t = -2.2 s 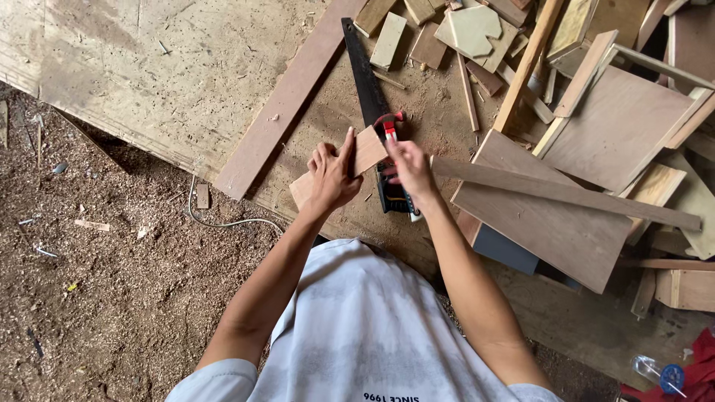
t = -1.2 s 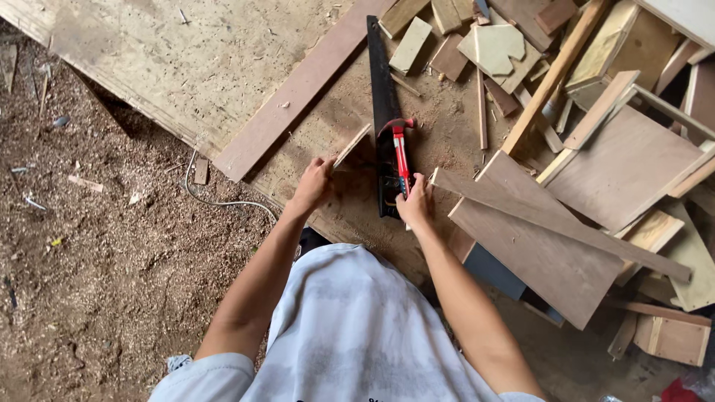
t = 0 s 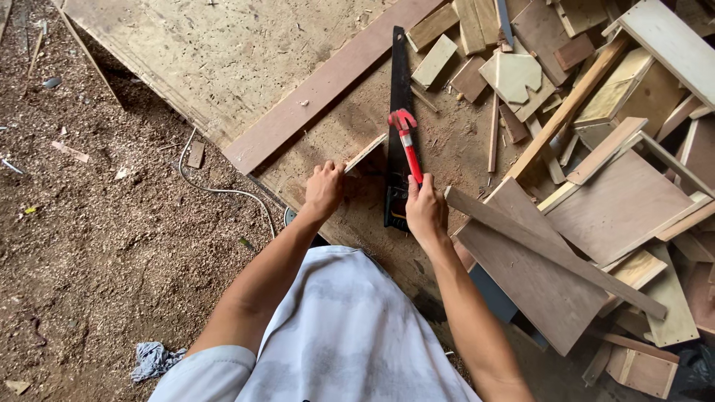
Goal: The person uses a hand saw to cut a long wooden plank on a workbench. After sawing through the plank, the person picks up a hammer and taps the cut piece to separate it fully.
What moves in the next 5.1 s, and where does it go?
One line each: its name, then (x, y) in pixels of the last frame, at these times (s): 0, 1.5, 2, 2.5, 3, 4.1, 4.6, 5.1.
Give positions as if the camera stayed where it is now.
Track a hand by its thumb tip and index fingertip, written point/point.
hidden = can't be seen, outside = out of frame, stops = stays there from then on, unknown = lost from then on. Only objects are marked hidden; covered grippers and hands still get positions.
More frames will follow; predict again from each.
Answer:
short reddish-brown wooden plank piece: (356, 163) (339, 158) (335, 143) (347, 153) stops
red claw hammer: (412, 160) (404, 169) (396, 168) (377, 148) (372, 154) (373, 178) (376, 182) (371, 176)
left hand: (336, 175)/(340, 166) (335, 181)/(340, 153) (346, 163)/(325, 140) (347, 182)/(343, 151) (344, 178)/(342, 153) (350, 185)/(343, 145) stops
right hand: (413, 178)/(417, 185) (406, 181)/(407, 191) (396, 175)/(394, 188) (376, 156)/(369, 169) (373, 166)/(370, 177) (372, 186)/(365, 196) (372, 189)/(366, 197) (368, 185)/(364, 196)

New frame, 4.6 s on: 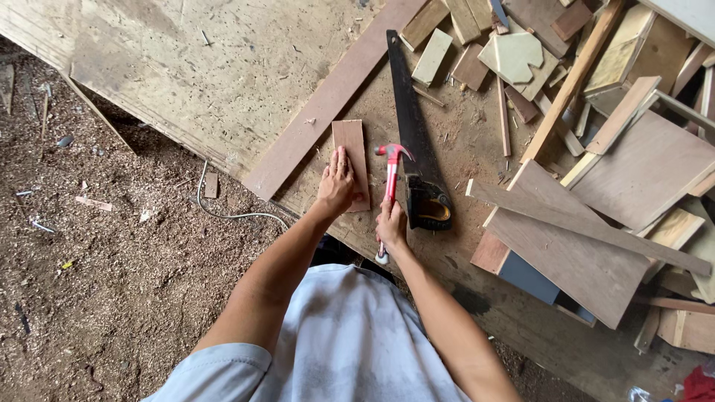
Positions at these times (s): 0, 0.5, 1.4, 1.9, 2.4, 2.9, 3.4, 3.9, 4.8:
red claw hammer: (390, 192) (383, 187) (393, 175) (378, 168) (377, 167) (395, 153) (396, 157) (409, 179) (378, 179)
left hand: (360, 200)/(349, 160) (362, 199)/(349, 157) (364, 211)/(344, 170) (363, 205)/(346, 170) (363, 202)/(346, 167) (362, 205)/(345, 170) (359, 204)/(345, 173) (360, 205)/(330, 168) (356, 201)/(332, 174)
right hand: (386, 198)/(380, 207) (380, 195)/(378, 206) (389, 181)/(393, 189) (378, 174)/(385, 180) (378, 174)/(387, 181) (394, 162)/(396, 172) (390, 159)/(396, 169) (406, 183)/(410, 192) (379, 187)/(384, 195)

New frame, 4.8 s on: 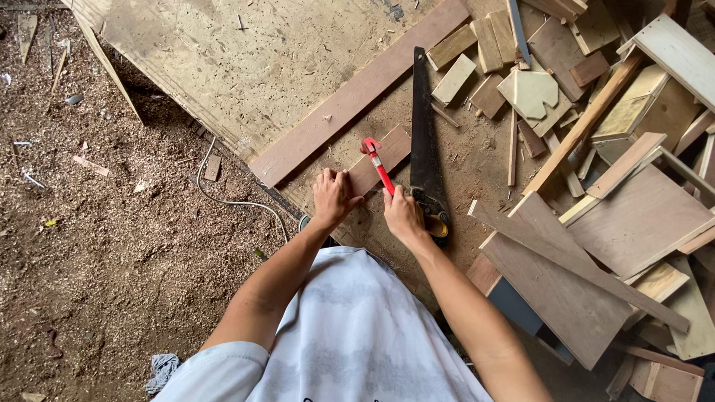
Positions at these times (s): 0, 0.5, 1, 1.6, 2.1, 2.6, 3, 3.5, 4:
short reddish-brown wooden plank piece: (369, 168) (368, 167) (368, 160) (393, 165) (389, 165) (386, 161) (372, 152) (373, 157) (364, 159)
red claw hammer: (387, 182) (400, 182) (387, 196) (411, 199) (423, 204) (429, 206) (432, 203) (395, 188) (447, 201)
left hand: (361, 201)/(342, 171) (360, 198)/(345, 168) (362, 198)/(344, 182) (380, 210)/(364, 207) (366, 166)/(405, 150) (376, 179)/(385, 135) (373, 169)/(354, 142) (373, 170)/(359, 155) (360, 151)/(354, 163)
right hand: (387, 189)/(390, 198) (397, 191)/(398, 200) (387, 202)/(391, 210) (409, 202)/(409, 212) (419, 209)/(414, 220) (426, 209)/(420, 217) (427, 207)/(424, 215) (396, 196)/(398, 204) (432, 204)/(437, 204)

